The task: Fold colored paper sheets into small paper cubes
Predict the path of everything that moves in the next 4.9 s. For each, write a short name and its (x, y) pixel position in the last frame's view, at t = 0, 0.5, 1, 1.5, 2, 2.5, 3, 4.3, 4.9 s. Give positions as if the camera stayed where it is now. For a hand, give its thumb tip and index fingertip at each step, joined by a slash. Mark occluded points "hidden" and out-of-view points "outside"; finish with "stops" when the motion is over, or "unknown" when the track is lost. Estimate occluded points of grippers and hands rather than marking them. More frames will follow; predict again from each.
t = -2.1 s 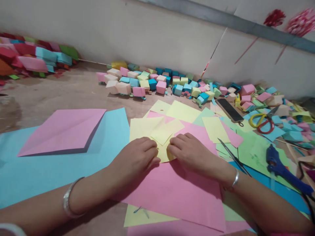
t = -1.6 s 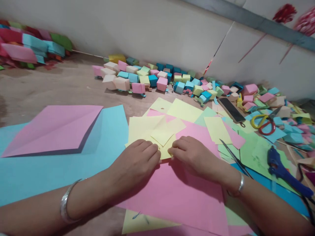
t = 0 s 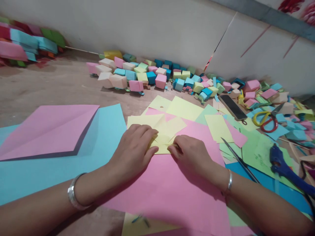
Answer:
folded yellow paper: (162, 144) (161, 146) (163, 147) (164, 149) (164, 147) (165, 148) (165, 149) (171, 146) (173, 142)
left hand: (155, 145)/(157, 137) (154, 146)/(159, 141) (147, 146)/(152, 151) (152, 151)/(150, 158) (157, 151)/(155, 155) (160, 156)/(163, 148) (157, 154)/(162, 149) (176, 152)/(176, 154) (171, 148)/(178, 152)
right hand: (174, 146)/(178, 151) (171, 146)/(169, 139) (177, 145)/(175, 150) (180, 154)/(176, 158) (178, 148)/(176, 155) (175, 152)/(173, 157) (177, 153)/(174, 157) (179, 141)/(179, 145) (182, 141)/(179, 142)

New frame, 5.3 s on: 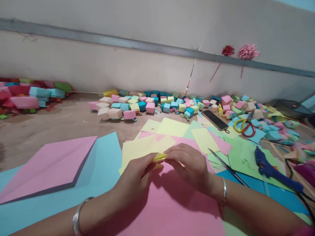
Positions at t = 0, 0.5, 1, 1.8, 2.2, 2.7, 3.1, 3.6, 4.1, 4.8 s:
folded yellow paper: (159, 158) (162, 158) (158, 155) (161, 160) (162, 161) (160, 158) (162, 158) (164, 163) (164, 171) (165, 176)
left hand: (159, 165)/(164, 168) (152, 167)/(160, 154) (150, 163)/(157, 147) (142, 167)/(159, 151) (145, 163)/(158, 156) (149, 164)/(159, 158) (159, 168)/(165, 172) (159, 168)/(159, 181) (155, 170)/(159, 173) (155, 186)/(157, 194)
right hand: (170, 159)/(165, 160) (173, 153)/(168, 154) (175, 157)/(165, 152) (173, 157)/(171, 160) (173, 165)/(174, 167) (168, 161)/(166, 155) (167, 156)/(166, 157) (172, 151)/(171, 155) (176, 164)/(174, 167) (176, 179)/(176, 184)

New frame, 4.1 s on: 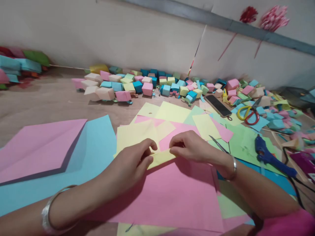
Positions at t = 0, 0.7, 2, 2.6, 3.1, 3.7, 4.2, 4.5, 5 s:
left hand: (152, 157)/(156, 159) (152, 172)/(154, 179) (162, 187)/(154, 167) (158, 189)/(155, 169) (163, 204)/(153, 168) (162, 196)/(162, 165) (152, 197)/(155, 171) (161, 208)/(151, 171) (153, 171)/(149, 170)
right hand: (175, 151)/(172, 154) (174, 165)/(174, 170) (177, 172)/(169, 156) (171, 182)/(159, 162) (187, 181)/(179, 166) (178, 179)/(172, 173) (182, 179)/(168, 166) (182, 180)/(170, 169) (181, 180)/(171, 170)

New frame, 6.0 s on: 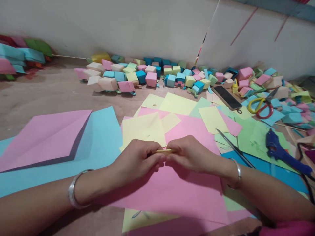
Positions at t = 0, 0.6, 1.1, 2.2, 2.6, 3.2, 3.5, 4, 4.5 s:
folded yellow paper: (165, 151) (168, 149) (163, 145) (155, 151) (161, 151) (161, 148) (162, 149) (167, 151) (169, 150)
left hand: (163, 155)/(159, 168) (165, 148)/(160, 164) (165, 146)/(161, 158) (157, 135)/(155, 139) (156, 139)/(156, 135) (158, 143)/(158, 135) (157, 142)/(159, 135) (154, 146)/(164, 146) (159, 159)/(158, 164)
right hand: (167, 157)/(171, 160) (176, 152)/(182, 161) (170, 150)/(176, 154) (164, 149)/(167, 148) (168, 136)/(167, 138) (167, 143)/(169, 142) (171, 138)/(175, 141) (180, 134)/(181, 138) (186, 133)/(185, 134)

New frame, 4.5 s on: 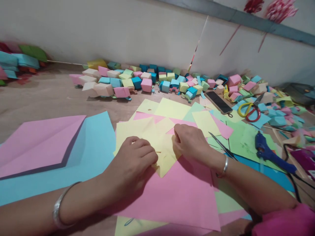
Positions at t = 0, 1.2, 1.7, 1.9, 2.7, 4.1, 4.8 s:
folded yellow paper: (163, 154) (159, 149) (156, 146) stops
left hand: (153, 163)/(152, 169) (156, 168)/(154, 170) (148, 162)/(151, 171) (145, 158)/(147, 167) (152, 155)/(152, 157) (152, 161)/(157, 160) (145, 163)/(142, 162)
right hand: (180, 137)/(179, 139) (183, 148)/(179, 154) (175, 155)/(174, 160) (174, 150)/(175, 156) (175, 142)/(176, 146) (175, 165)/(174, 167) (173, 164)/(174, 167)

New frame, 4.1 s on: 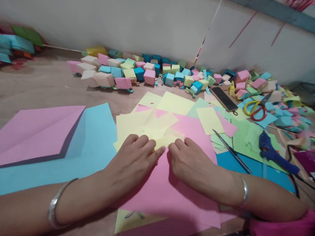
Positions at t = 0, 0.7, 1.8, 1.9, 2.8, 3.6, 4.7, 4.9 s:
folded yellow paper: (160, 139) (158, 139) (157, 148) (157, 151) (157, 144) (158, 144) (150, 147) (151, 146)
left hand: (154, 156)/(159, 155) (147, 158)/(143, 156) (151, 160)/(150, 161) (153, 166)/(148, 169) (145, 151)/(142, 160) (152, 153)/(144, 158) (137, 162)/(134, 164) (139, 157)/(137, 162)
right hand: (177, 160)/(176, 162) (175, 159)/(176, 163) (171, 148)/(173, 152) (170, 149)/(172, 153) (173, 143)/(176, 149) (186, 167)/(175, 159) (177, 162)/(171, 163) (178, 156)/(174, 164)

